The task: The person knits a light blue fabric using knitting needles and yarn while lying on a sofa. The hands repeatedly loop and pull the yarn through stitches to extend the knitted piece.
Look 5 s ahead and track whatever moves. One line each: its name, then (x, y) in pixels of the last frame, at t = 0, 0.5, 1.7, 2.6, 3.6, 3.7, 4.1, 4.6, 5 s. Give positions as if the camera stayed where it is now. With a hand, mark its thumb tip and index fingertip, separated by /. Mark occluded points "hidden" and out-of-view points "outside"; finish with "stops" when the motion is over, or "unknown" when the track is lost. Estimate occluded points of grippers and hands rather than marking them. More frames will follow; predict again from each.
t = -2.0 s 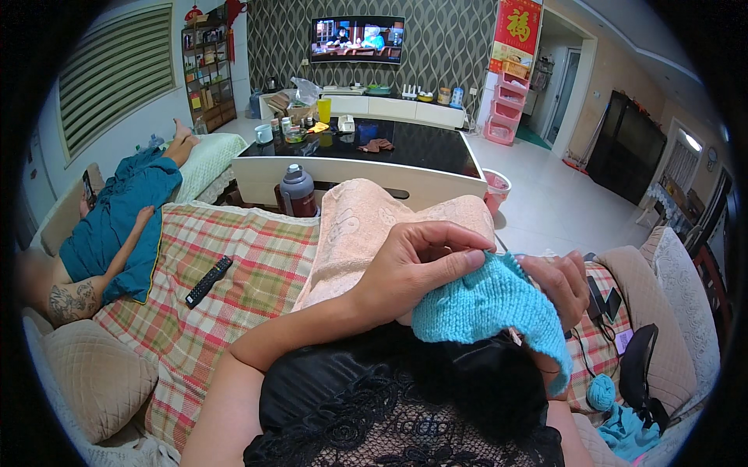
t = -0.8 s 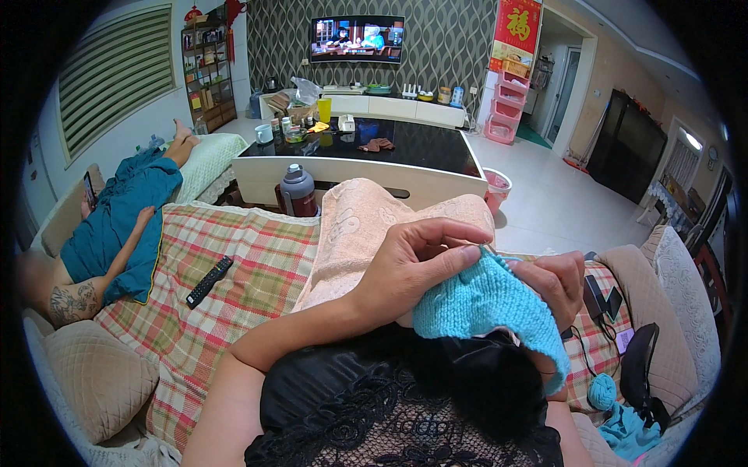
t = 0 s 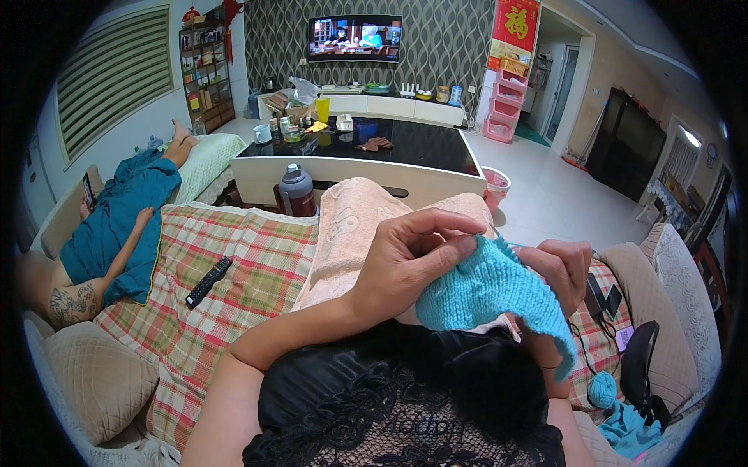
left hand: (468, 246)/(480, 230) (465, 239)/(476, 232) (458, 241)/(465, 227) (466, 250)/(471, 239) (465, 251)/(474, 238) (467, 257)/(478, 242) (459, 242)/(470, 226) (468, 255)/(476, 243) (461, 238)/(467, 225)
right hand: (490, 276)/(517, 252) (486, 270)/(511, 242) (480, 280)/(498, 251) (482, 257)/(500, 238) (478, 281)/(495, 252) (477, 279)/(500, 250) (478, 282)/(499, 255) (471, 250)/(494, 230) (476, 273)/(497, 242)

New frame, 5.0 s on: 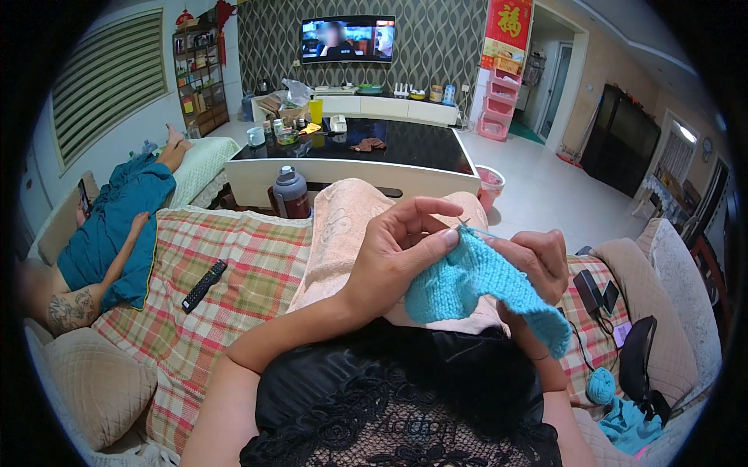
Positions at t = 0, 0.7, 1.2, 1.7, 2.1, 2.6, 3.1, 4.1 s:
light blue knitted piece on circular needles: (482, 278) (480, 279) (483, 302) (482, 281) (484, 285) (483, 304) (485, 289) (480, 307)
left hand: (452, 237)/(459, 225) (451, 238)/(463, 221) (463, 258)/(472, 246) (454, 243)/(462, 230) (454, 243)/(465, 229) (463, 258)/(472, 245) (456, 247)/(467, 233) (459, 254)/(469, 242)
right hand: (469, 272)/(488, 241) (473, 276)/(496, 253) (462, 249)/(483, 231) (472, 270)/(486, 246) (471, 278)/(494, 257) (459, 250)/(479, 230) (472, 270)/(485, 246) (461, 255)/(480, 226)

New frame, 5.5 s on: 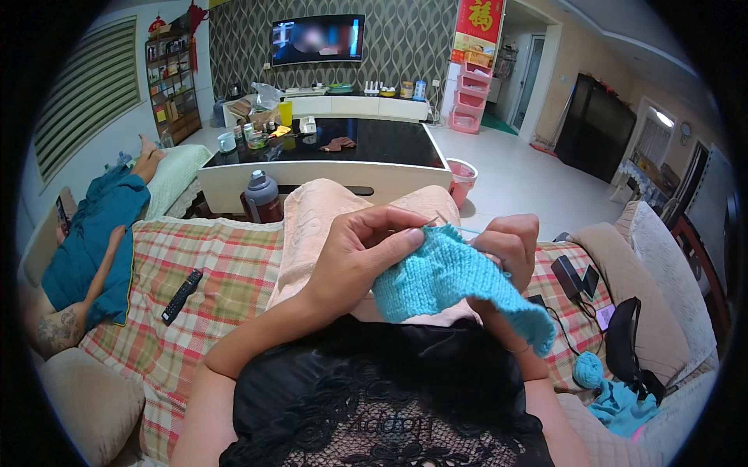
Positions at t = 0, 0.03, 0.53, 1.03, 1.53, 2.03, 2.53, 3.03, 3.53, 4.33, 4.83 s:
light blue knitted piece on circular needles: (453, 277) (453, 278) (447, 276) (447, 273) (453, 282) (455, 287) (454, 273) (452, 276) (453, 299) (453, 276) (451, 292)
left hand: (419, 237)/(428, 221) (419, 237)/(428, 221) (420, 241)/(426, 229) (419, 233)/(428, 219) (421, 242)/(433, 225) (429, 253)/(440, 240) (419, 238)/(429, 225) (416, 237)/(428, 221) (424, 251)/(435, 238) (416, 238)/(429, 224) (424, 249)/(435, 237)
right hand: (443, 263)/(474, 242) (440, 266)/(472, 245) (442, 254)/(463, 244) (437, 266)/(455, 233) (446, 272)/(470, 251) (432, 248)/(457, 230) (443, 261)/(455, 236) (443, 270)/(468, 252) (423, 256)/(444, 226) (440, 270)/(467, 251) (428, 253)/(449, 219)

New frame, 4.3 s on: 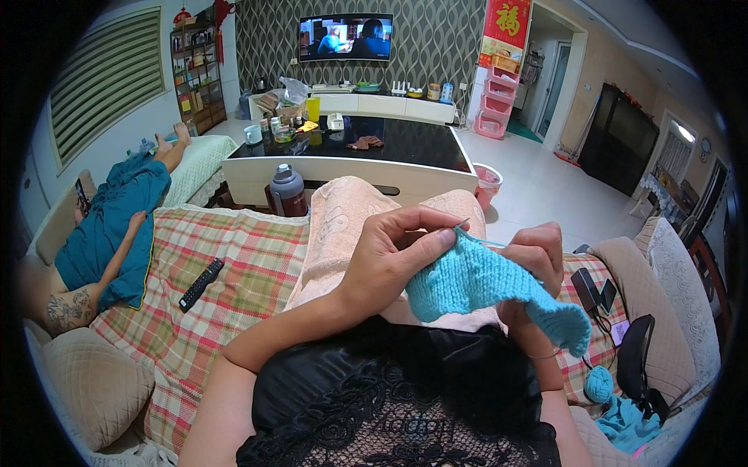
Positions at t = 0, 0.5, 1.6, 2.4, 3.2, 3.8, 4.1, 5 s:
light blue knitted piece on circular needles: (483, 280) (480, 296) (487, 294) (484, 290) (482, 277) (485, 279) (490, 288) (486, 279)
left hand: (450, 241)/(461, 228) (456, 253)/(467, 241) (461, 258)/(472, 247) (454, 246)/(468, 233) (454, 244)/(464, 233) (445, 236)/(453, 221) (451, 249)/(467, 233) (446, 236)/(454, 224)
right hand: (470, 274)/(497, 257) (459, 257)/(482, 225) (450, 250)/(471, 232) (474, 278)/(503, 259) (469, 265)/(499, 247) (466, 268)/(479, 241) (472, 272)/(497, 255) (465, 268)/(479, 239)

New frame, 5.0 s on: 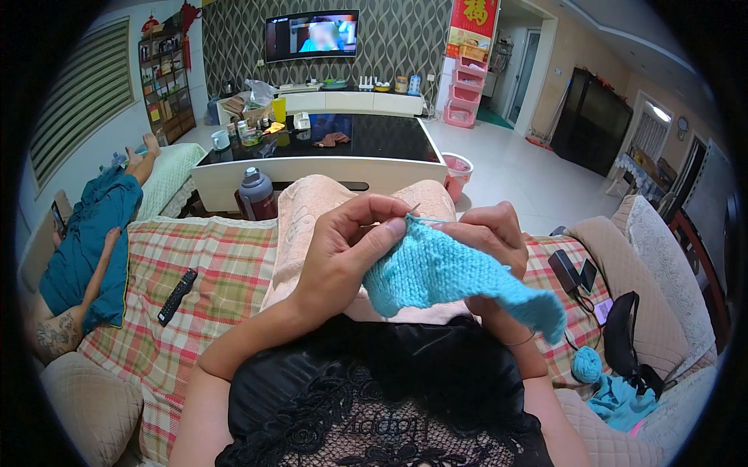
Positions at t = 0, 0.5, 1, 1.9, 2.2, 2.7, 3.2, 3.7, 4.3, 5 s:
light blue knitted piece on circular needles: (449, 270) (448, 278) (442, 289) (429, 287) (389, 286) (356, 350) (331, 353) (365, 346) (376, 329) (481, 276)
left hand: (401, 229)/(410, 216) (402, 234)/(418, 216) (413, 247)/(424, 234) (406, 227)/(414, 233) (343, 196)/(352, 206) (326, 244)/(324, 263) (307, 238)/(300, 251) (349, 263)/(342, 279) (371, 243)/(380, 255) (417, 235)/(426, 236)
right hand: (426, 260)/(437, 229) (427, 270)/(454, 249) (416, 253)/(434, 219) (404, 252)/(410, 231) (440, 321)/(433, 309) (589, 178)/(591, 188) (378, 35)/(378, 32) (437, 177)/(411, 155) (480, 236)/(426, 149) (424, 229)/(442, 223)

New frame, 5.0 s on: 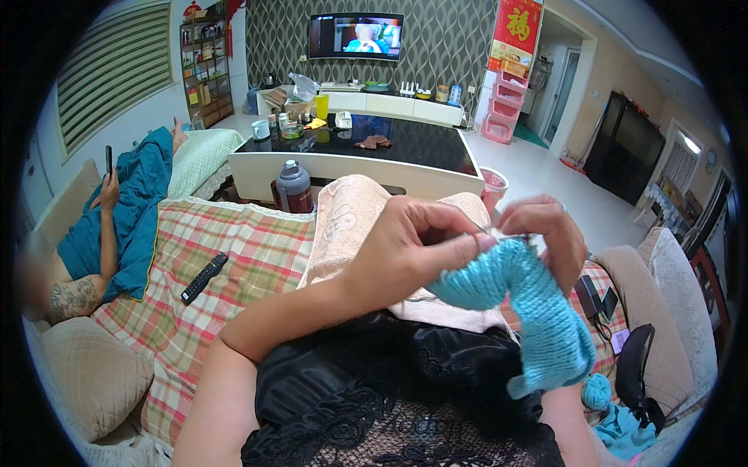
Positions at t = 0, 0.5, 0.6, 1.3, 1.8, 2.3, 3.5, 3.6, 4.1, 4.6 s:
light blue knitted piece on circular needles: (531, 292) (546, 291) (546, 295) (510, 316) (494, 310) (492, 322) (500, 323) (502, 317) (502, 297) (508, 298)
left hand: (477, 247)/(483, 248) (472, 273)/(484, 258) (474, 271)/(484, 258) (478, 284)/(494, 268) (474, 253)/(482, 249) (479, 266)/(484, 264) (479, 271)/(482, 266) (479, 266)/(481, 254) (466, 247)/(474, 235) (466, 251)/(477, 240)
right hand: (485, 241)/(501, 237) (523, 263)/(536, 245) (523, 266)/(536, 249) (505, 289)/(521, 273) (477, 291)/(505, 269) (481, 292)/(498, 275) (486, 290)/(508, 272) (484, 284)/(509, 266) (484, 257)/(513, 249) (485, 268)/(515, 258)

